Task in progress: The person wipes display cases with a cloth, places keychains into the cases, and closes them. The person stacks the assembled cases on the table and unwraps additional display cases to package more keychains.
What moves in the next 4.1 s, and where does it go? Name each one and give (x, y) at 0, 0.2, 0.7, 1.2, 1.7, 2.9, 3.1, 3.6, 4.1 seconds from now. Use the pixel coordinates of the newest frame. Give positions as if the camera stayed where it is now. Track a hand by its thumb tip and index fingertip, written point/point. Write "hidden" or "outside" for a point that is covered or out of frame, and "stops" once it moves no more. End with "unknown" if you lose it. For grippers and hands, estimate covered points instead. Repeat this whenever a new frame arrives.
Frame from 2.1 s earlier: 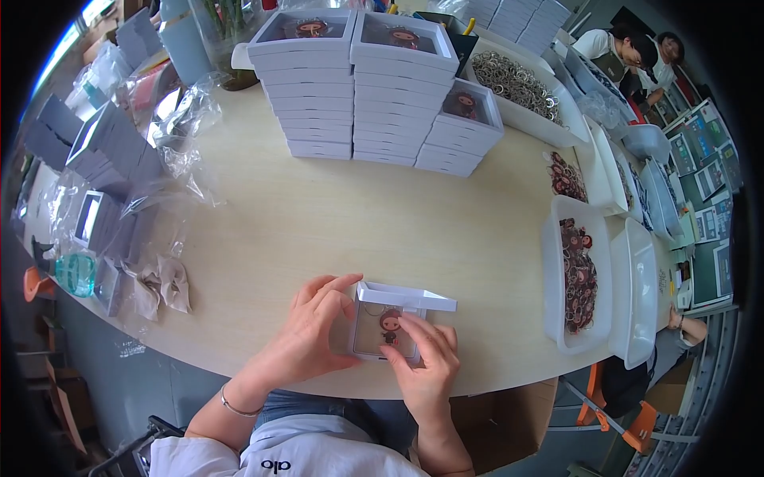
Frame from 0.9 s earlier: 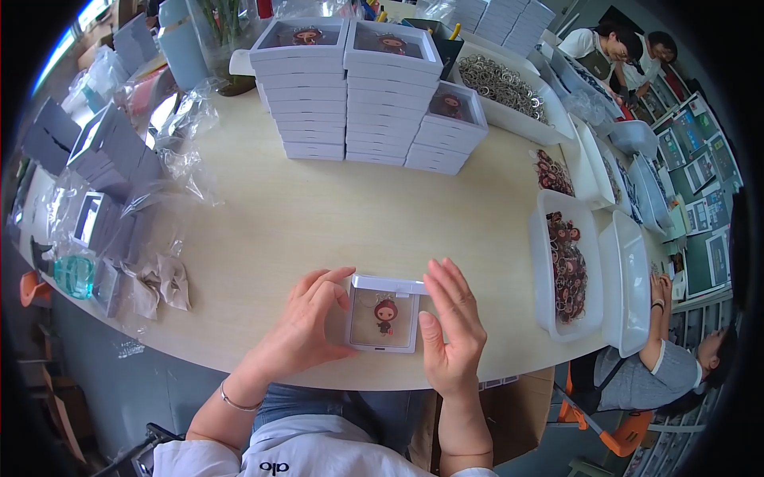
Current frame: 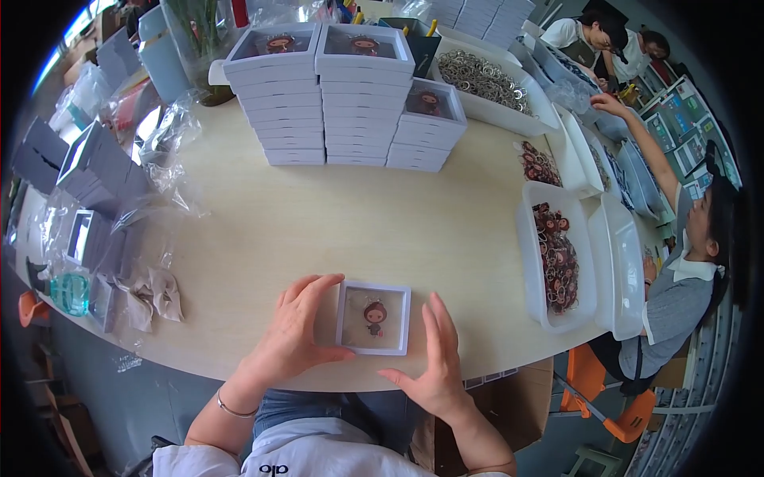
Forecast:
white display case: (374, 318) (374, 318) (463, 88) (435, 89) (424, 91) stops
red cartoon keychain: (375, 316) (375, 318) (464, 89) (433, 90) (408, 90) stops
stack of empty white display cases: hidden hidden hidden hidden hidden (438, 391) (438, 391) (442, 388) (501, 414)
clear plastic wrap: hidden hidden hidden hidden hidden (438, 391) (438, 391) (442, 388) (501, 414)
left hand: (348, 355)/(339, 278) (350, 354)/(332, 276) (335, 324)/(310, 275) (332, 322)/(309, 274) (75, 246)/(48, 236) (389, 401)/(412, 381) (429, 409)/(484, 377) (422, 387)/(486, 356) (439, 396)/(494, 367)
right hand: (381, 372)/(414, 309) (382, 357)/(401, 274) (464, 139)/(480, 57) (444, 137)/(439, 57) (478, 287)/(511, 187) (516, 426)/(510, 422) (455, 398)/(456, 396) (432, 389)/(451, 387) (489, 427)/(512, 419)

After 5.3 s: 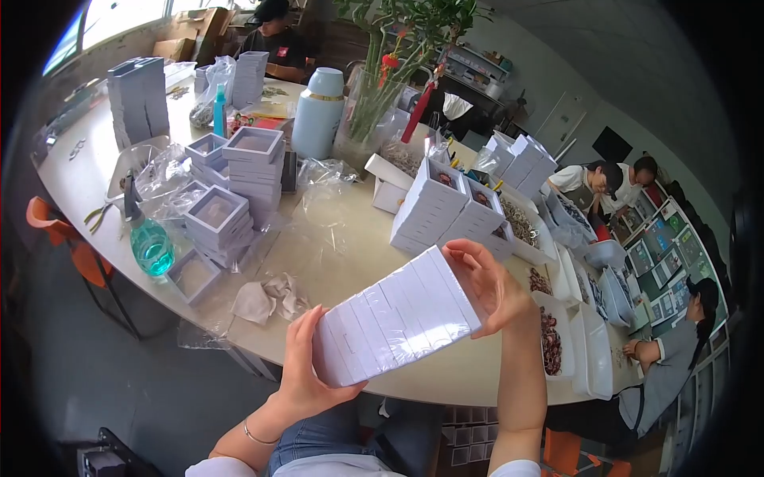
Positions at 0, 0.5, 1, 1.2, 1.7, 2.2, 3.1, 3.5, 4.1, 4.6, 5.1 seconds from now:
stack of empty white display cases: (398, 317) (373, 310) (354, 295) (354, 294) (355, 299) (355, 303) (361, 303) (358, 310) stops
clear plastic wrap: (400, 324) (373, 313) (354, 295) (354, 294) (353, 297) (353, 300) (363, 299) (361, 308) (358, 303) (366, 308) (366, 307)
left hand: (361, 378)/(319, 307) (345, 367)/(305, 297) (364, 349)/(314, 242) (361, 347)/(324, 267) (360, 348)/(332, 285) (359, 347)/(334, 290) (355, 349)/(329, 292) (351, 347)/(332, 283) (353, 344)/(335, 261) stops
right hand: (477, 340)/(445, 245) (431, 341)/(410, 254) (366, 335)/(348, 284) (361, 341)/(348, 301) (368, 341)/(365, 317) (370, 340)/(380, 317) (388, 335)/(405, 320) (341, 398)/(363, 378) (404, 314)/(393, 292) (401, 281)/(409, 262) (392, 288)/(386, 271)

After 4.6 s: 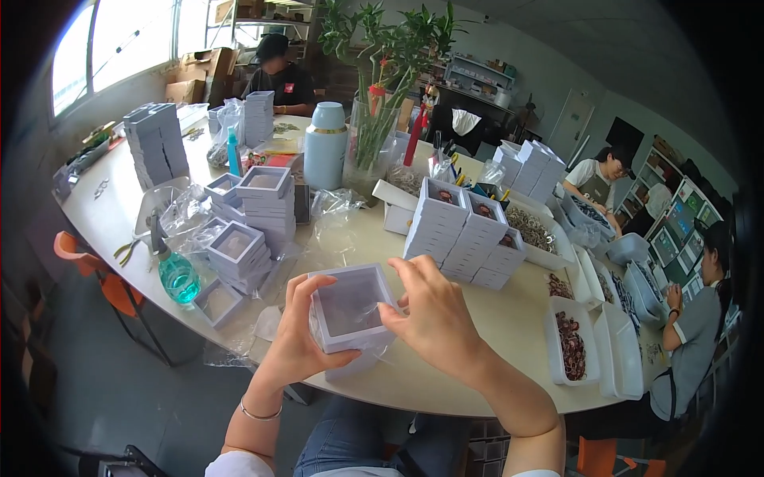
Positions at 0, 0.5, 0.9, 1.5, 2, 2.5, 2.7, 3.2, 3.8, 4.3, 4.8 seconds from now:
stack of empty white display cases: (352, 324) (354, 324) (356, 324) (352, 321) (351, 318) (351, 319) (349, 318) (356, 308) (340, 327) stops
clear plastic wrap: (357, 320) (357, 319) (360, 316) (358, 319) (355, 315) (360, 299) (347, 289) (324, 279) (299, 291) (289, 317) (287, 323)
left hand: (355, 354)/(331, 279) (354, 354)/(330, 280) (354, 353)/(330, 281) (355, 354)/(329, 278) (354, 356)/(327, 278) (354, 355)/(325, 267) (350, 355)/(320, 268) (340, 348)/(316, 292) (278, 288)/(279, 291) (265, 306)/(264, 315) (303, 317)/(292, 297)
right hand: (389, 294)/(396, 276) (383, 301)/(375, 286) (385, 300)/(377, 287) (375, 350)/(380, 338) (403, 338)/(414, 335) (381, 246)/(389, 246) (330, 227)/(339, 222) (266, 321)/(262, 316) (331, 286)/(351, 252) (326, 288)/(345, 254) (323, 291)/(345, 255)

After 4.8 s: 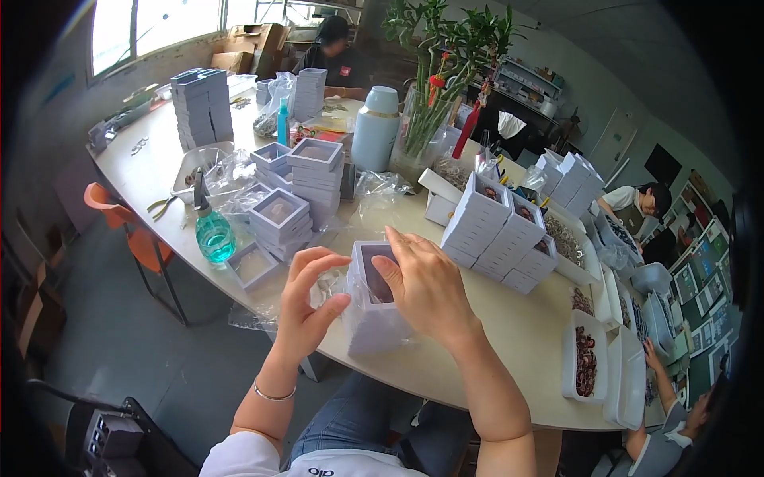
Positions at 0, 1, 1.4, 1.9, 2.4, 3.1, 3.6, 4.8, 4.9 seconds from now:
stack of empty white display cases: (377, 302) (397, 299) (400, 255) (360, 232) stops
clear plastic wrap: (333, 289) (332, 286) (324, 277) (297, 258) (288, 300) stops
white display case: hidden (401, 281) (408, 226) (369, 191) (426, 301) (494, 392) (504, 392) (485, 422) (490, 417)
left hand: (350, 284)/(342, 264) (386, 349)/(350, 291) (387, 293)/(372, 237) (313, 271)/(301, 259) (377, 295)/(428, 273) (491, 417)/(518, 346) (500, 423)/(507, 352) (496, 447)/(507, 392) (502, 448)/(510, 392)
right hand: (374, 261)/(397, 231) (448, 292)/(423, 280) (431, 259)/(414, 252) (369, 213)/(380, 206) (471, 317)/(468, 303) (513, 397)/(513, 347) (503, 418)/(555, 365) (489, 453)/(517, 395) (493, 447)/(523, 393)

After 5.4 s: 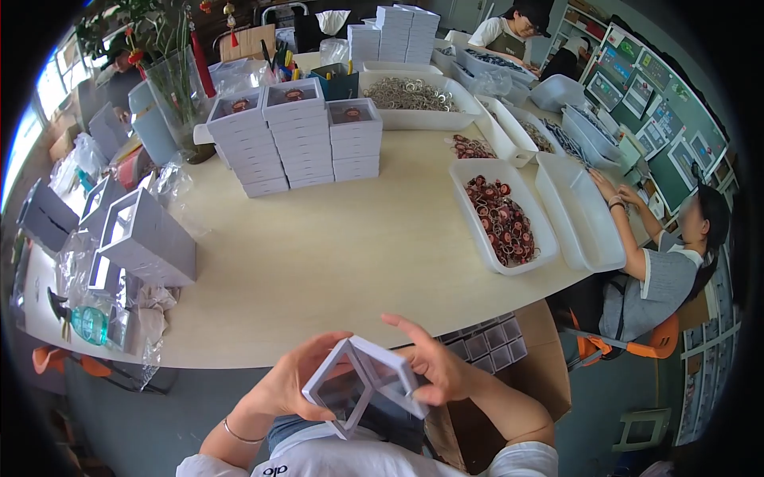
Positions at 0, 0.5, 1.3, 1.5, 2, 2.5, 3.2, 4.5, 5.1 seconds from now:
white display case: (358, 382) (359, 295) (353, 282) stops
red cartoon keychain: hidden hidden (505, 209) (518, 202) (448, 247) (329, 316) (359, 305) (375, 368) (391, 373)
left hand: (336, 420)/(349, 336) (351, 351)/(332, 272) (238, 427)/(219, 429) (258, 406)/(254, 387) (379, 356)/(375, 317) (317, 312)/(357, 301) (316, 290)/(320, 282) (355, 347)/(399, 381) (373, 349)/(412, 380)
right hand: (410, 394)/(382, 324) (398, 245)/(396, 245) (505, 208)/(507, 205) (519, 195)/(520, 196) (366, 324)/(362, 311) (350, 335)/(346, 326) (384, 306)/(385, 300) (398, 351)/(389, 341) (402, 362)/(405, 344)

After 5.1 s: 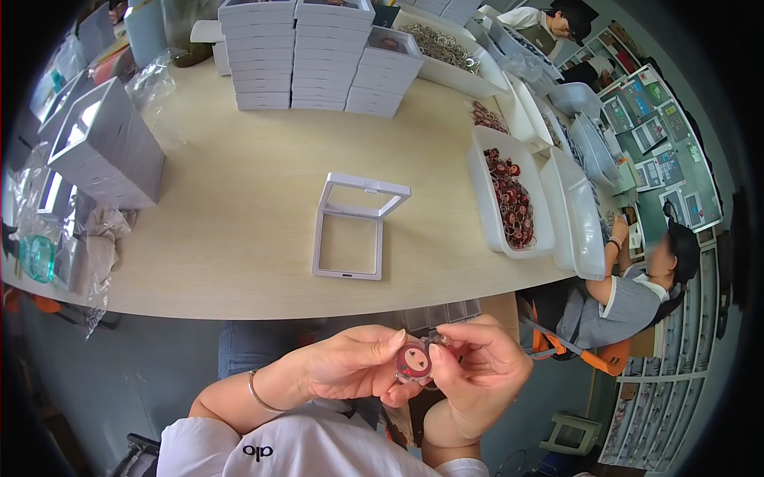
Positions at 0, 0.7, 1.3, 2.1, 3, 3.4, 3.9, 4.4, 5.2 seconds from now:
red cartoon keychain: (415, 358) (424, 363) (427, 362) (432, 359) (432, 349) (434, 358) (450, 349) (477, 348) (499, 346)
left hand: (395, 325)/(433, 366) (400, 341)/(444, 368) (402, 351)/(450, 361) (406, 344)/(450, 354) (430, 383)/(438, 327) (415, 374)/(449, 348) (424, 354)/(465, 347) (448, 345)/(487, 344) (484, 337)/(513, 338)
right hand: (430, 345)/(442, 326) (455, 340)/(446, 324) (432, 359)/(438, 326) (460, 351)/(446, 319) (440, 366)/(457, 337) (415, 368)/(444, 340) (433, 361)/(455, 346) (453, 354)/(490, 334) (473, 356)/(504, 331)

